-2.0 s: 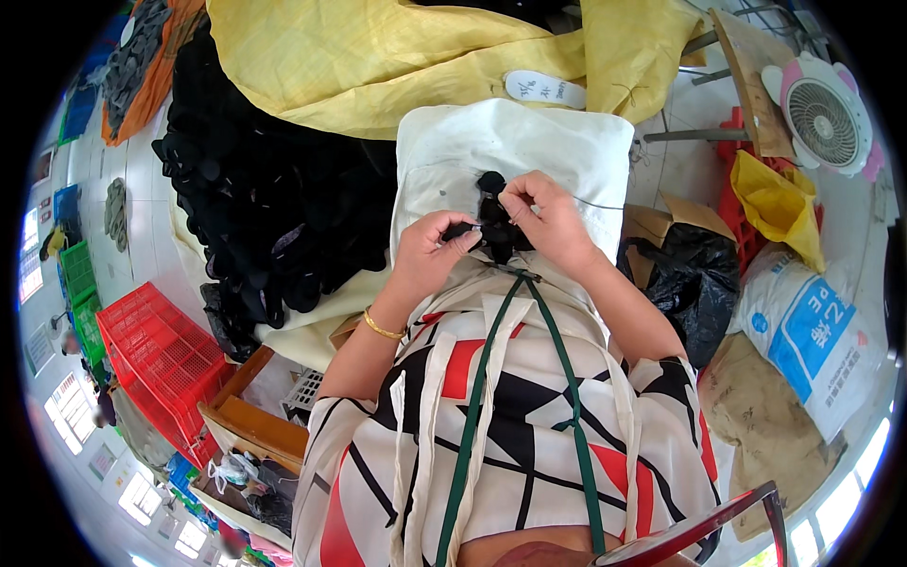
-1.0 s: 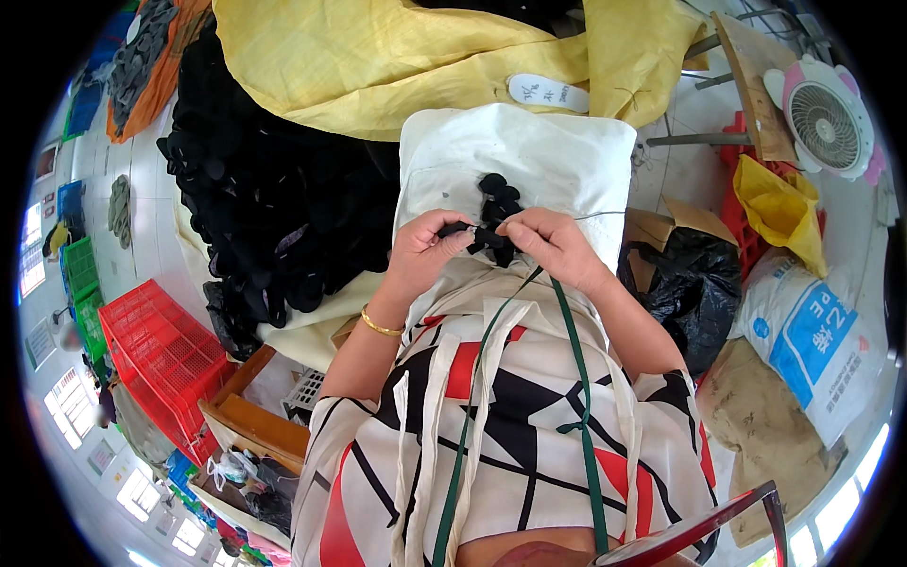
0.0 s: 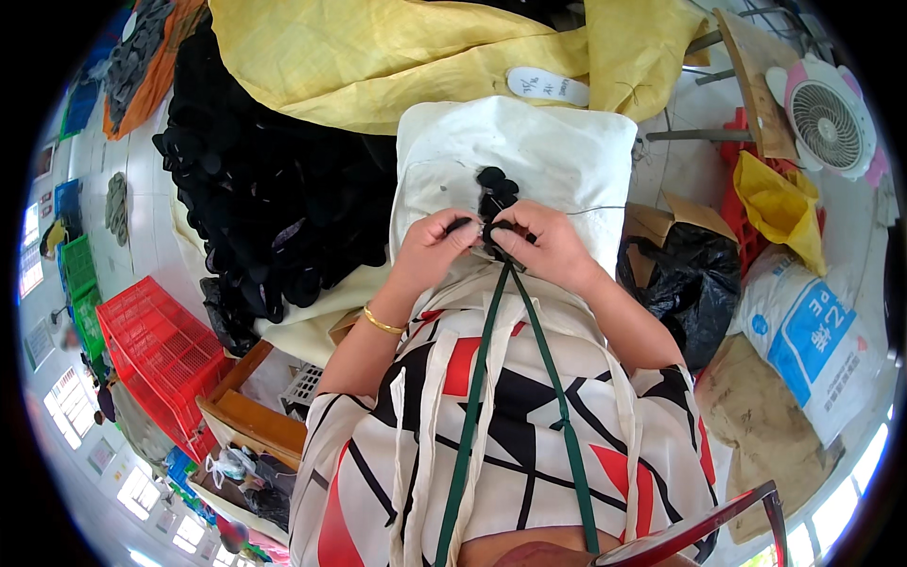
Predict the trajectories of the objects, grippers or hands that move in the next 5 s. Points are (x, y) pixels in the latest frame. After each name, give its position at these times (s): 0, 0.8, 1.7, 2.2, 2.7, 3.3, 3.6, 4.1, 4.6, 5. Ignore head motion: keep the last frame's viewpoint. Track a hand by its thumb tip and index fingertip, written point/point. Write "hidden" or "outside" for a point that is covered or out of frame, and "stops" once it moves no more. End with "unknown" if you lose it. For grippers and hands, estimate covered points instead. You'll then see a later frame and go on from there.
small black fabric bow: (461, 225) (475, 224) (482, 257) (487, 265) (487, 267) (488, 272) (493, 277) (484, 268) (472, 254) (470, 235)
sewing needle with black thread: hidden hidden (506, 248) (502, 257) (499, 260) (497, 265) (498, 271) (538, 255) (585, 238) (626, 223)
left hand: (475, 226)/(480, 226) (480, 224)/(486, 216) (482, 267)/(487, 248) (485, 269)/(488, 253) (485, 270)/(488, 255) (487, 278)/(490, 262) (489, 283)/(494, 266) (491, 281)/(492, 265) (487, 266)/(484, 251) (466, 245)/(466, 232)
right hand: (497, 233)/(500, 225) (506, 222)/(504, 222) (515, 246)/(523, 246) (519, 263)/(518, 258) (522, 263)/(514, 256) (513, 269)/(507, 266) (512, 271)/(509, 272) (502, 261)/(496, 254) (498, 264)/(495, 260) (649, 197)/(640, 200)

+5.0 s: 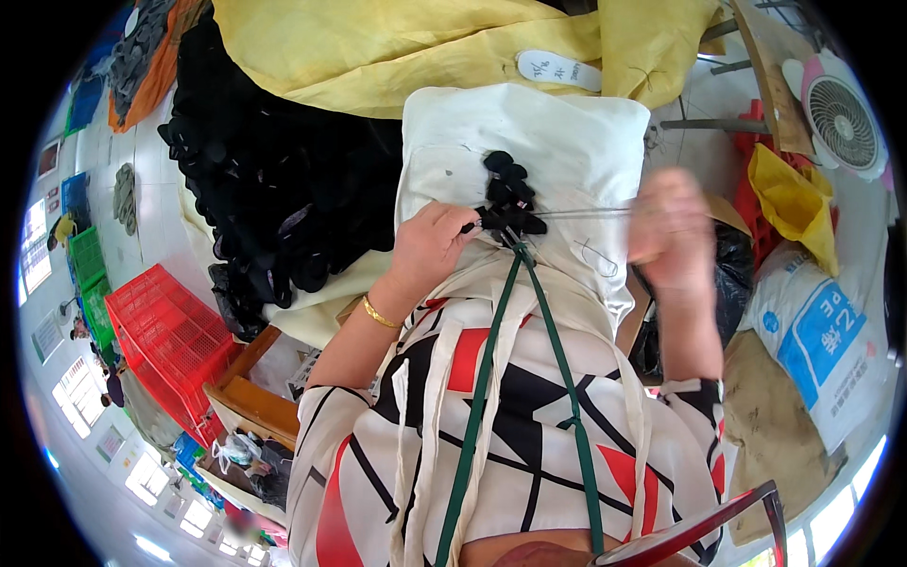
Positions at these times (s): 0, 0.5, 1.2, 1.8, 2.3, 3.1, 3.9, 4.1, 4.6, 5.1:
black cloth shoe: hidden hidden hidden hidden (315, 175) (414, 213) (456, 195) stops
small black fabric bow: (476, 221) (443, 205) (551, 207) (572, 190) (555, 179) (486, 201) hidden hidden hidden hidden
sewing needle with black thread: (638, 213) (841, 329) (553, 188) (584, 181) (570, 170) (505, 182) (507, 189) (494, 191) (478, 194) (477, 196)
left hand: (471, 231)/(472, 218) (431, 210)/(431, 200) (433, 200)/(436, 199) (406, 136)/(388, 146) (318, 202)/(334, 197) (445, 231)/(416, 242) (451, 192)/(462, 200) (465, 189)/(468, 194) stops
right hand: (663, 186)/(653, 189) (843, 317)/(840, 307) (556, 195)/(553, 190) (589, 184)/(585, 182) (573, 174)/(568, 176) (508, 194)/(504, 198) (511, 212)/(506, 205) (509, 202)/(503, 197) (495, 205)/(491, 200) (494, 204)/(488, 200)

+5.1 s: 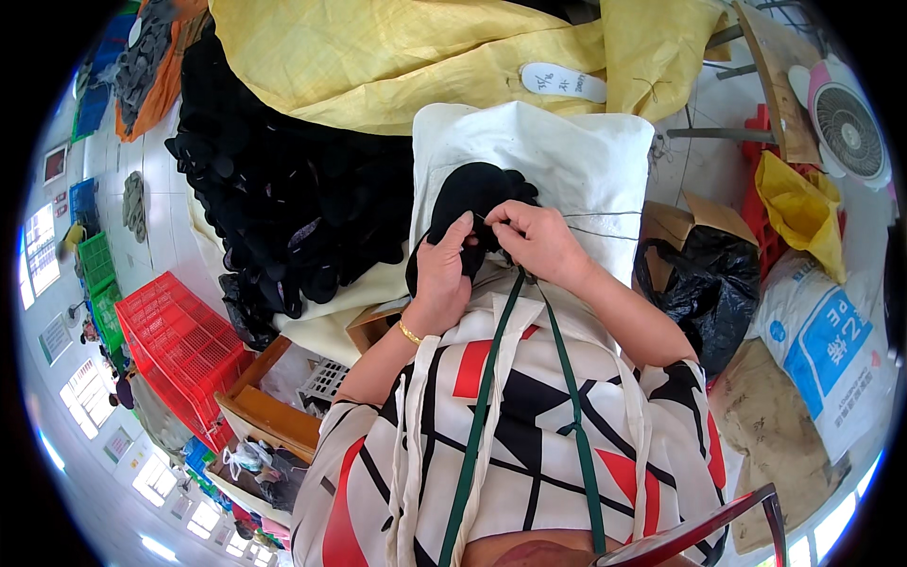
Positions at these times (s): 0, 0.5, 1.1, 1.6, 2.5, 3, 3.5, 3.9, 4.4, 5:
black cloth shoe: (459, 215) (457, 225) (455, 222) (453, 220) (463, 221) (467, 171) (533, 221) (528, 217) (518, 211) (519, 208)
small black fabric bow: hidden hidden hidden hidden hidden hidden (533, 230) (509, 251) (494, 243) (507, 247)
sewing needle with black thread: (482, 218) (484, 226) (482, 224) (466, 212) (726, 146) (839, 326) (679, 225) (548, 239) (548, 265) (527, 254)
left hand: (467, 217)/(470, 220) (472, 225)/(476, 230) (467, 222)/(467, 224) (473, 222)/(475, 225) (461, 215)/(475, 223) (504, 170)/(484, 182) (558, 238)/(534, 221) (532, 277)/(518, 255) (511, 250)/(501, 243) (502, 236)/(510, 242)
right hand: (499, 227)/(493, 222) (499, 231)/(497, 232) (498, 233)/(494, 227) (485, 218)/(488, 212) (755, 138)/(755, 157) (844, 326)/(839, 322) (682, 231)/(682, 219) (548, 274)/(555, 261) (555, 270)/(562, 269) (539, 268)/(538, 263)

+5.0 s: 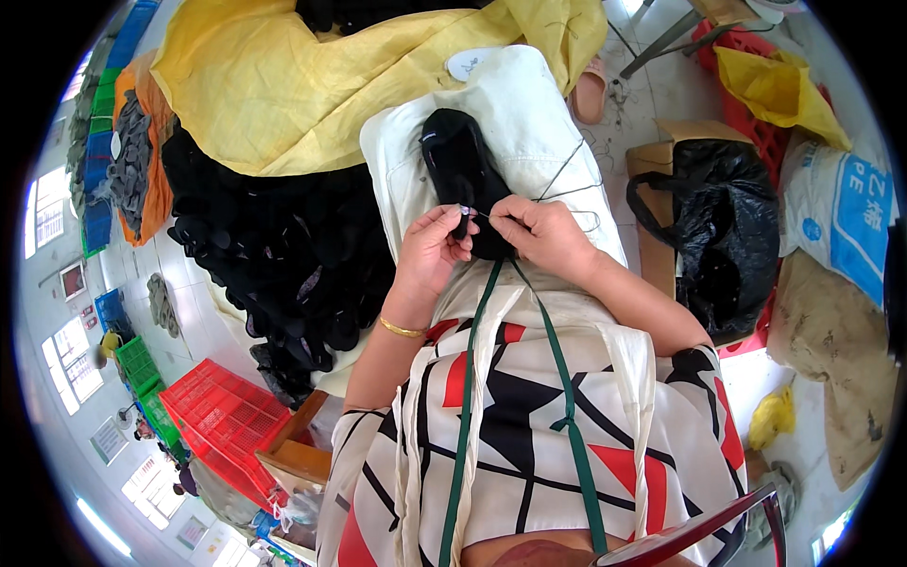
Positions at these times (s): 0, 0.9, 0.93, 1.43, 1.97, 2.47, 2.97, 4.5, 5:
black cloth shoe: (466, 179) (466, 179) (466, 179) (466, 179) (466, 179) (466, 179) (456, 197) stops
small black fabric bow: (463, 217) (475, 221) (477, 220) (490, 224) (494, 211) (477, 229) (442, 240) (461, 262) (462, 269)
sewing needle with black thread: (482, 214) (482, 216) (483, 216) (481, 211) (484, 214) (477, 210) (454, 227) hidden (475, 245)
left hand: (453, 207)/(466, 211) (463, 216)/(465, 213) (465, 217)/(467, 214) (485, 217)/(486, 218) (484, 222)/(488, 218) (485, 224)/(488, 222) (462, 238)/(461, 235) (464, 265)/(462, 257) (461, 273)/(461, 266)
right hand: (498, 224)/(498, 221) (494, 221)/(491, 226) (495, 221)/(493, 227) (497, 218)/(497, 221) (494, 216)/(501, 208) (502, 194)/(491, 184) (484, 214)/(477, 207) (878, 183)/(871, 180) (496, 248)/(487, 240)

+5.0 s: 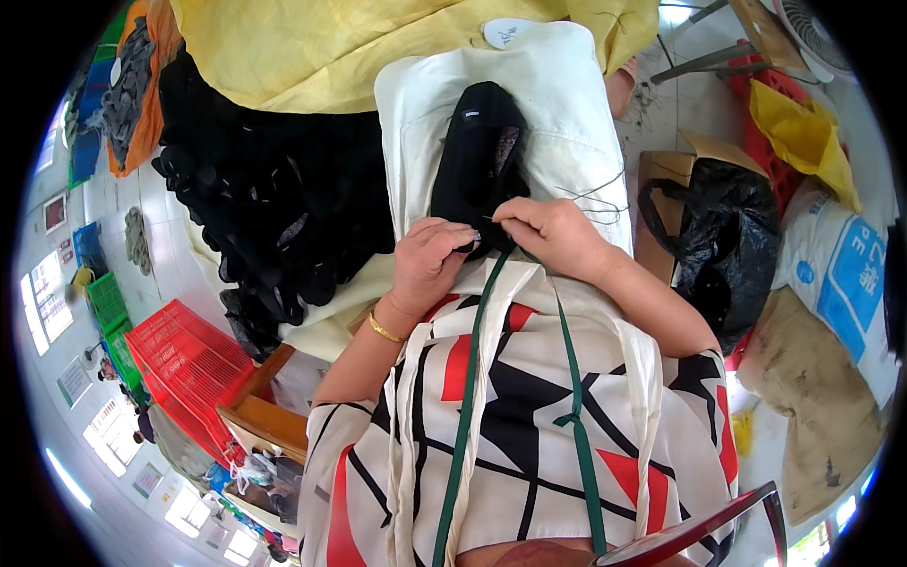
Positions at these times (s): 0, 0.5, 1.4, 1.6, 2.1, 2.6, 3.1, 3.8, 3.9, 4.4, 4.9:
sewing needle with black thread: (489, 217) (483, 222) (462, 216) (462, 217) (497, 128) (713, 79) (841, 93) (482, 227) stops
right hand: (511, 224)/(502, 214) (505, 230)/(496, 220) (475, 215)/(480, 203) (474, 214)/(475, 207) (503, 130)/(502, 145) unknown

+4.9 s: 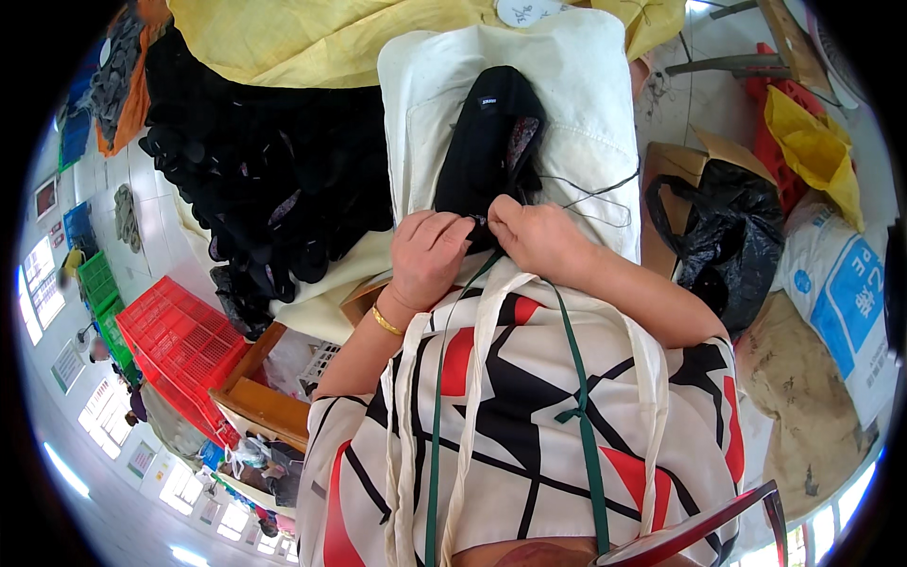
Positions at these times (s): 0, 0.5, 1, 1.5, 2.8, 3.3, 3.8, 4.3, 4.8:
sewing needle with black thread: (485, 220) (484, 220) (484, 222) (468, 213) hidden hidden hidden (481, 188) (488, 181)

